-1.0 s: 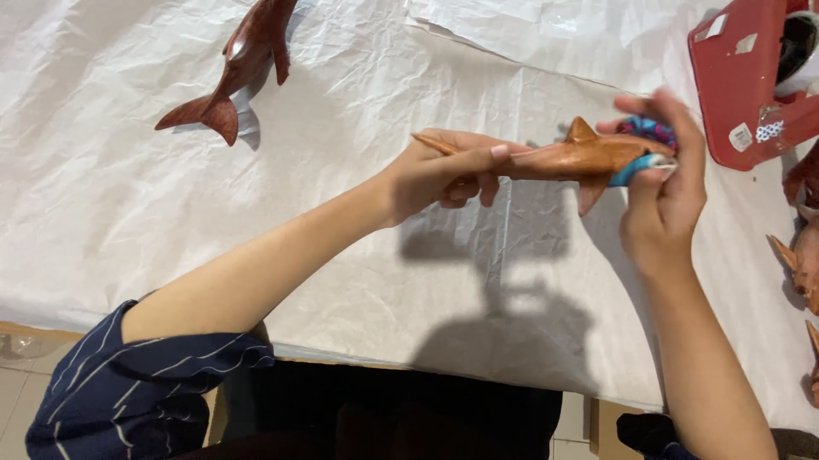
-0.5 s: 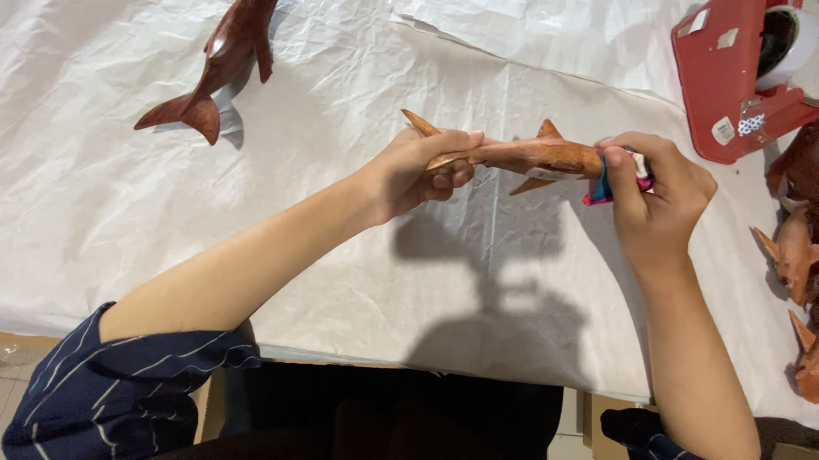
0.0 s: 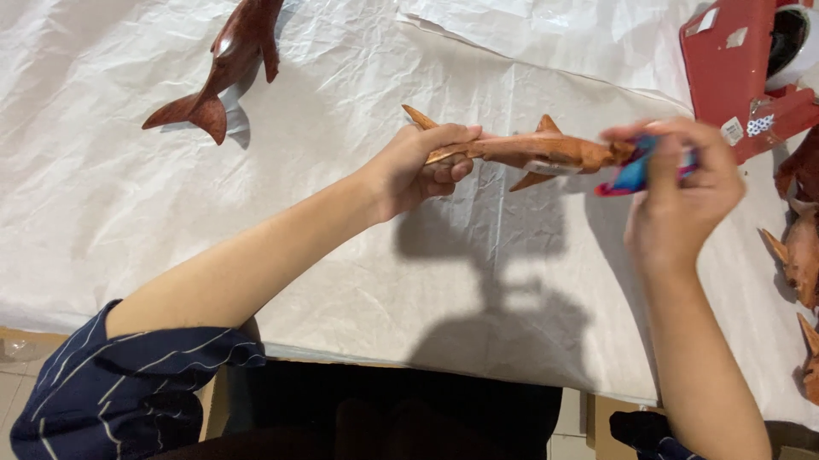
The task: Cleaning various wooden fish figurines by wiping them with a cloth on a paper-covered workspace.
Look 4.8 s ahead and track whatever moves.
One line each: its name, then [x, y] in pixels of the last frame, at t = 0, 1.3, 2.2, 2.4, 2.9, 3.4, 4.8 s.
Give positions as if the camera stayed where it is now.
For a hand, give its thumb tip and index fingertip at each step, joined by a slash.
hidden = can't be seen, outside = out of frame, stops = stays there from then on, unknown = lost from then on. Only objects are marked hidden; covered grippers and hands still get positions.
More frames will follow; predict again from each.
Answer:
light brown wooden shark figurine: [531, 152] [560, 109] [220, 15] outside outside [242, 9] [274, 11]
small multicolored cloth: [644, 169] [621, 162] [582, 186] [571, 189] [562, 195] [554, 201] [753, 299]
left hand: [481, 130]/[497, 144] [449, 86]/[412, 12] outside [175, 11]/[183, 10] outside [230, 23]/[222, 17] [325, 71]/outside
right hand: [665, 131]/[650, 131] [613, 151]/[617, 117] [561, 171]/[557, 156] [552, 181]/[542, 163] [545, 193]/[531, 171] [533, 196]/[524, 178] [732, 302]/[725, 291]

